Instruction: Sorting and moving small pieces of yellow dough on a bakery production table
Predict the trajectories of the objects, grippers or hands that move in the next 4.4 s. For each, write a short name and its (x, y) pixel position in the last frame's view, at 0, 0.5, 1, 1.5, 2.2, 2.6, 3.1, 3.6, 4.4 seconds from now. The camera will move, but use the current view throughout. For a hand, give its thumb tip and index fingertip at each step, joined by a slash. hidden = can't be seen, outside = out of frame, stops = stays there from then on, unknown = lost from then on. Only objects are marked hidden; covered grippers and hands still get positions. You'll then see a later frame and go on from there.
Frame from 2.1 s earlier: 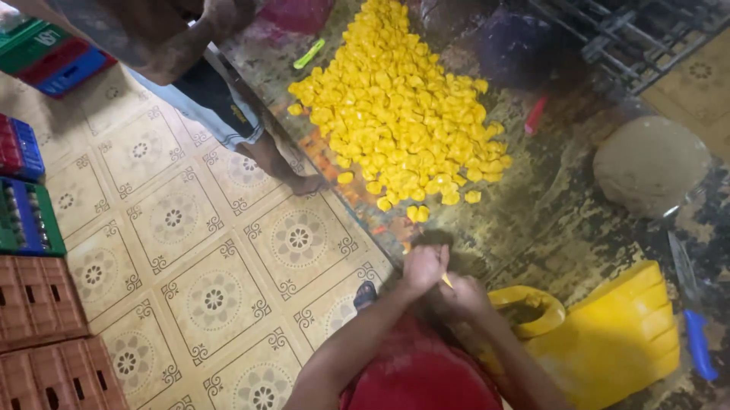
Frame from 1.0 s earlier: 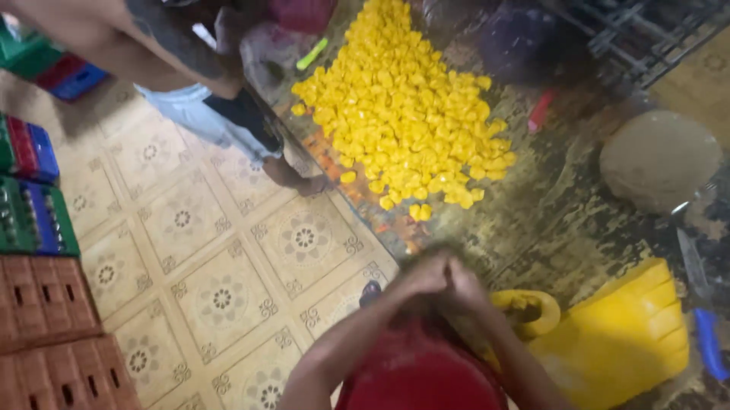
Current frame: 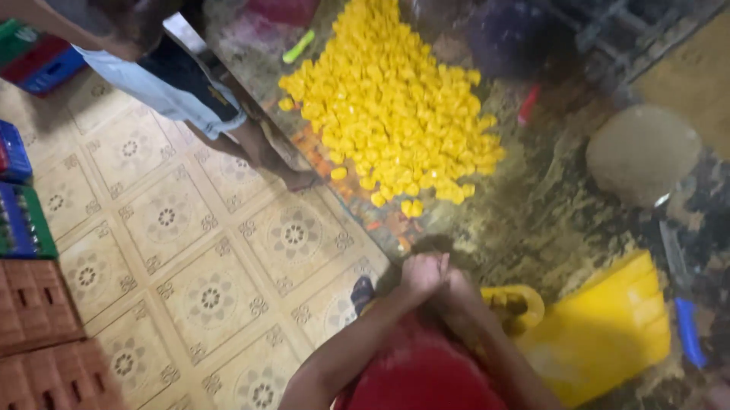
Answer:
yellow dough strip: (518, 300) (521, 312) (513, 308) (516, 310) (507, 310) (506, 308) (498, 308) (493, 302) (454, 260)
left hand: (447, 255)/(441, 266) (445, 274)/(446, 262) (441, 224)/(429, 210) (449, 255)/(442, 263) (450, 257)/(444, 264) (448, 256)/(446, 225) (450, 257)/(443, 263) (454, 272)/(454, 270) (448, 253)/(448, 226)
right hand: (428, 288)/(430, 276) (441, 280)/(444, 260) (439, 272)/(439, 265) (440, 278)/(443, 279) (436, 281)/(440, 280) (447, 263)/(451, 250) (436, 290)/(438, 285) (441, 278)/(446, 266) (447, 264)/(453, 244)

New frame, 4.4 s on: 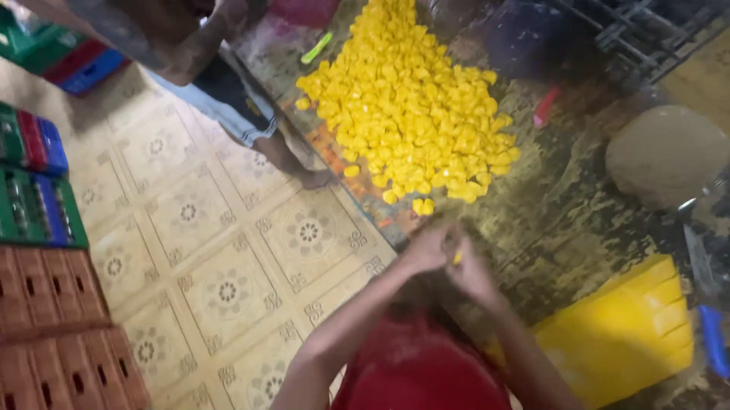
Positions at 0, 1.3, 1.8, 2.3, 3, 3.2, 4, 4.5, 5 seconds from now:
yellow dough strip: (459, 257) (456, 279) (455, 279) (454, 279) (455, 281) (449, 274) (454, 277) hidden hidden
left hand: (452, 250)/(452, 223) (457, 255)/(451, 266) (457, 262)/(461, 250) (456, 246)/(450, 255) (455, 258)/(448, 270) (450, 234)/(441, 246) (454, 252)/(448, 264) (450, 289)/(454, 280) (431, 261)/(425, 272)
right hand: (452, 261)/(458, 242) (444, 273)/(448, 275) (450, 271)/(452, 259) (442, 281)/(443, 275) (444, 276)/(446, 269) (439, 274)/(441, 263) (444, 273)/(446, 276) (447, 293)/(454, 284) (421, 283)/(426, 280)

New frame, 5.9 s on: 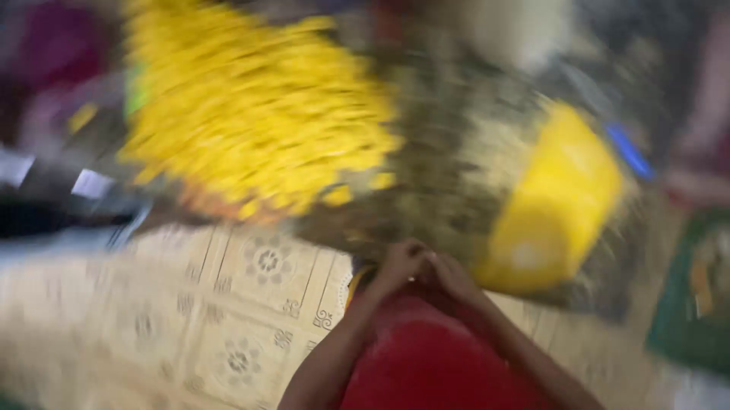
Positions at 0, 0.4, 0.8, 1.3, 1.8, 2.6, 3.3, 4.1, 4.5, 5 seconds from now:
yellow dough strip: hidden hidden (589, 195) (525, 226) (396, 246) (454, 248) (459, 245) (462, 237) (465, 236) (456, 241)
left hand: (426, 252)/(426, 248) (526, 247)/(519, 235) (615, 138)/(627, 110) (495, 251)/(488, 246) (342, 249)/(338, 235) (353, 265)/(357, 267) (348, 243)/(349, 248) (354, 259)/(357, 265) (370, 266)/(364, 246) (336, 234)/(335, 238)
right hand: (433, 255)/(421, 265) (603, 234)/(594, 226) (619, 177)/(631, 157) (552, 218)/(554, 196) (471, 254)/(475, 250) (410, 282)/(408, 262) (373, 298)/(370, 289) (366, 286)/(371, 281) (362, 276)/(359, 260) (361, 289)/(361, 281)

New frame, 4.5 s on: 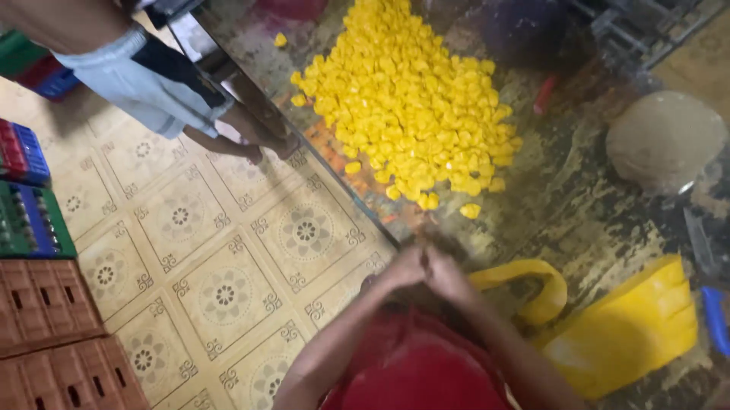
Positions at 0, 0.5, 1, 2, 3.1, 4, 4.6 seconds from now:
yellow dough strip: (534, 271) (526, 270) (531, 274) (531, 275) (528, 285) stops
left hand: (432, 258)/(434, 240) (421, 216)/(414, 221) (433, 252)/(426, 262) (429, 212)/(418, 209) (441, 265)/(441, 258) (441, 252)/(434, 262) (445, 257)/(443, 257)
right hand: (421, 263)/(424, 249) (417, 273)/(417, 267) (424, 265)/(426, 260) (422, 270)/(421, 262) (433, 266)/(434, 254) (436, 266)/(436, 262) (440, 265)/(438, 252)

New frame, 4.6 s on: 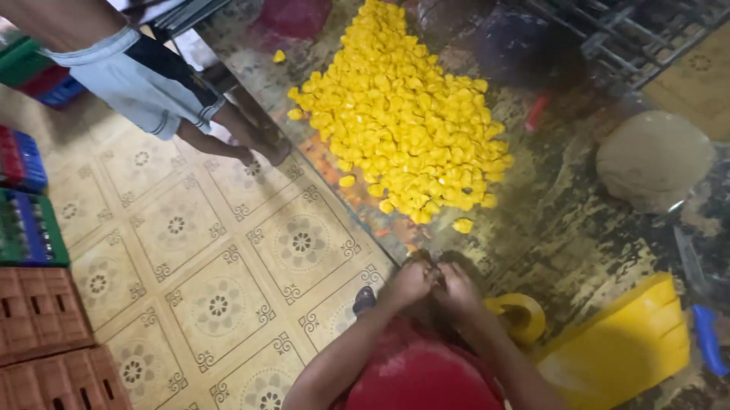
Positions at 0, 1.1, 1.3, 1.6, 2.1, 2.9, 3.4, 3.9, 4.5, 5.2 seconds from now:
yellow dough strip: (522, 307) (513, 312) (520, 322) (512, 315) (517, 321) (503, 310) (499, 312) (484, 298) (489, 289) (443, 269)
left hand: (439, 272)/(438, 271) (431, 233)/(428, 234) (439, 254)/(437, 236) (439, 269)/(432, 278) (441, 265)/(442, 253) (446, 269)/(447, 241) (440, 232)/(434, 235) (444, 263)/(439, 272) (445, 253)/(439, 229) (443, 223)/(433, 210)
right hand: (434, 280)/(433, 267) (424, 290)/(424, 287) (440, 267)/(443, 252) (434, 282)/(434, 280) (439, 269)/(441, 257) (437, 277)/(441, 259) (433, 284)/(434, 284) (434, 279)/(434, 268) (439, 267)/(443, 255) (440, 278)/(441, 271)

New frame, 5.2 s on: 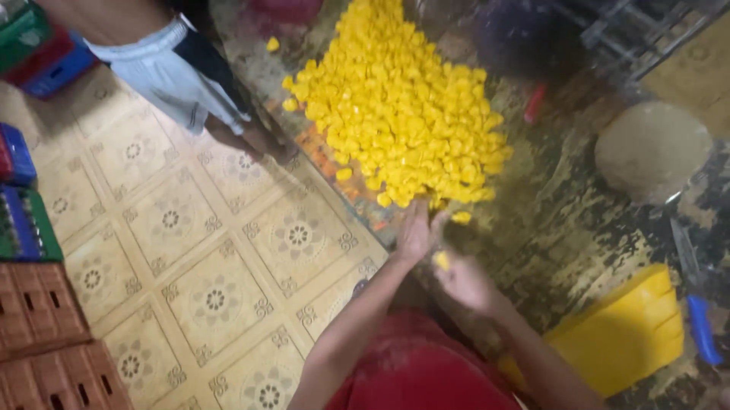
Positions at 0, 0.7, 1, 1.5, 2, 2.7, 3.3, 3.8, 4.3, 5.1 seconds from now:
yellow dough strip: (441, 261) (434, 277) (441, 272) (453, 262) (465, 253) (430, 274) (443, 269) (456, 265) hidden hidden
left hand: (441, 215)/(431, 203) (438, 217)/(432, 220) (444, 256)/(440, 235) (443, 254)/(440, 268) (444, 227)/(439, 207) (436, 215)/(429, 218) (440, 256)/(434, 270) (448, 215)/(431, 194) (438, 249)/(435, 241) (528, 304)/(530, 298)
right hand: (438, 271)/(439, 263) (428, 278)/(428, 274) (437, 263)/(440, 249) (429, 281)/(428, 269) (443, 265)/(451, 248) (423, 277)/(423, 272) (430, 278)/(429, 267) (442, 274)/(442, 271) (463, 291)/(467, 285) (571, 327)/(575, 322)

